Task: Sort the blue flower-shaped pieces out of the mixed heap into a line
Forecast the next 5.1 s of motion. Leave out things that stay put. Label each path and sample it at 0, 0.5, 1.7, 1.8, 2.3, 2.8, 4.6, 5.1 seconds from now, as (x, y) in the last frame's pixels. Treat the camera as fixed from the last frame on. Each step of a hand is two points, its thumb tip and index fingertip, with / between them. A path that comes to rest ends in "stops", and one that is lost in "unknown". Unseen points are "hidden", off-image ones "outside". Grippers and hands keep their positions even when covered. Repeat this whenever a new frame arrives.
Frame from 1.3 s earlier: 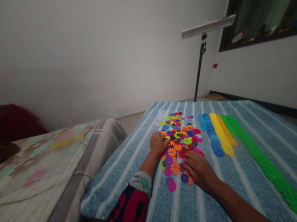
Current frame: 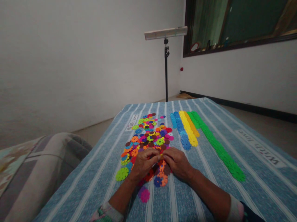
amber flower-shaped piece: (161, 157) (198, 135) (196, 137) stops
yellow flower-shaped piece: hidden hidden hidden hidden hidden hidden (165, 154) (177, 152)
left hand: (160, 156)/(160, 158) (152, 151)/(153, 153) (155, 160)/(155, 153) (158, 162)/(158, 157) (152, 156)/(153, 157) (155, 149)/(153, 147) (162, 150)/(162, 158) (158, 150)/(157, 158)
right hand: (164, 154)/(162, 158) (199, 136)/(197, 140) (167, 161)/(166, 166) (168, 161)/(166, 165) (168, 161)/(166, 164) (167, 160)/(166, 165) (169, 155)/(166, 156) unknown

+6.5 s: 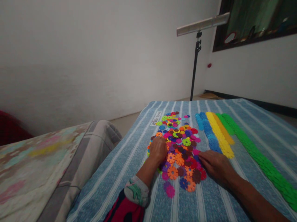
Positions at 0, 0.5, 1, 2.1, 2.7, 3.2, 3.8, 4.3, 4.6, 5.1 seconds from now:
yellow flower-shaped piece: hidden hidden (164, 146) (194, 155) (231, 153) (232, 154) stops
yellow flower-shaped piece: hidden hidden hidden hidden hidden hidden hidden (150, 146) (147, 144) (181, 149)
right hand: (201, 157)/(197, 159) (201, 157)/(197, 159) (200, 157)/(198, 160) (199, 153)/(195, 156) (237, 152)/(238, 158) (206, 154)/(204, 159) (197, 160)/(195, 164) (196, 159)/(194, 163) (196, 159)/(196, 165) (193, 156)/(190, 154)

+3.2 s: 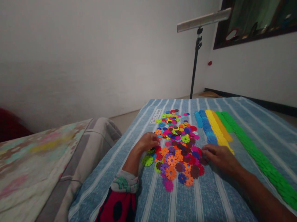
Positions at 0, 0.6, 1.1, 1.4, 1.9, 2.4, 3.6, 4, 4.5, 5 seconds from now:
yellow flower-shaped piece: hidden hidden (149, 143) (146, 141) (180, 145) (210, 142) (230, 154) stops
left hand: (158, 144)/(158, 144) (150, 148)/(149, 144) (148, 145)/(149, 143) (143, 141)/(145, 139) (177, 144)/(174, 141) (181, 145)/(178, 144) (171, 143)/(169, 146) (163, 137)/(165, 139) (166, 138)/(170, 135) (177, 148)/(182, 144)
right hand: (204, 150)/(202, 155) (195, 156)/(193, 160) (194, 156)/(193, 159) (195, 155)/(194, 161) (192, 152)/(188, 151) (213, 143)/(213, 148) (197, 154)/(198, 161) (195, 155)/(196, 161) stops

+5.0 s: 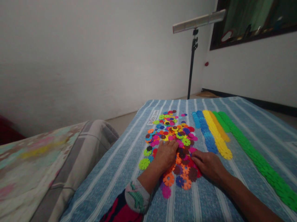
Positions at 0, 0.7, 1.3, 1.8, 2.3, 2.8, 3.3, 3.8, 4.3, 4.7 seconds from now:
yellow flower-shaped piece: hidden hidden (167, 140) (179, 140) (211, 145) (227, 155) (228, 155) stops
yellow flower-shaped piece: hidden hidden hidden hidden hidden hidden hidden hidden (169, 134) (193, 150)
left hand: (175, 150)/(180, 146) (168, 141)/(166, 142) (167, 142)/(167, 141) (177, 141)/(177, 141) (179, 142)/(181, 143) (158, 138)/(160, 139) (165, 139)/(166, 138) (167, 139)/(165, 140) (166, 132)/(166, 138) (188, 144)/(187, 153)
right hand: (193, 157)/(193, 162) (193, 157)/(192, 162) (193, 157)/(192, 161) (192, 151)/(190, 153) (214, 145)/(216, 152) (231, 150)/(231, 156) (212, 148)/(212, 153) (204, 151)/(203, 156) (198, 151)/(197, 155) (195, 147)/(195, 153)

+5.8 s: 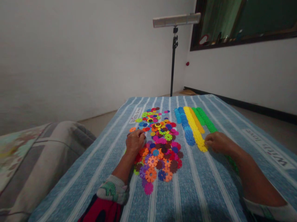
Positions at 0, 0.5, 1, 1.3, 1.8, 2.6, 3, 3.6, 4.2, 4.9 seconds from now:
amber flower-shaped piece: hidden hidden hidden hidden (172, 143) (202, 131) stops
left hand: (143, 134)/(145, 135) (143, 136)/(144, 137) (152, 135)/(153, 138) (154, 133)/(156, 135) (170, 142)/(173, 143) (164, 142)/(166, 141) (163, 142)/(166, 141) (147, 137)/(149, 137) (165, 140)/(168, 134) (160, 130)/(161, 132)
right hand: (207, 143)/(207, 148) (199, 142)/(201, 147) (190, 142)/(191, 148) (180, 144)/(178, 146) (176, 143)/(174, 147) (206, 129)/(205, 132) (203, 131)/(202, 130) (175, 147)/(173, 151) (169, 153)/(166, 156) (169, 152)/(166, 157)

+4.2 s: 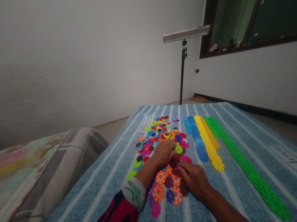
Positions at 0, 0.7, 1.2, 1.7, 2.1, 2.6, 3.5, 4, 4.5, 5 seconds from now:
amber flower-shaped piece: hidden hidden hidden (209, 152) (220, 156) (221, 147) (218, 146) stops
left hand: (175, 152)/(178, 145) (170, 140)/(170, 142) (169, 135)/(169, 140) (205, 149)/(206, 152) (217, 160)/(218, 161) (218, 144)/(218, 145) (213, 137)/(213, 137) (175, 137)/(179, 138) (166, 145)/(166, 149) (173, 138)/(171, 141)
right hand: (179, 167)/(176, 170) (179, 166)/(176, 172) (179, 165)/(178, 172) (179, 167)/(176, 168) (177, 165)/(175, 159) (179, 171)/(176, 170) stops

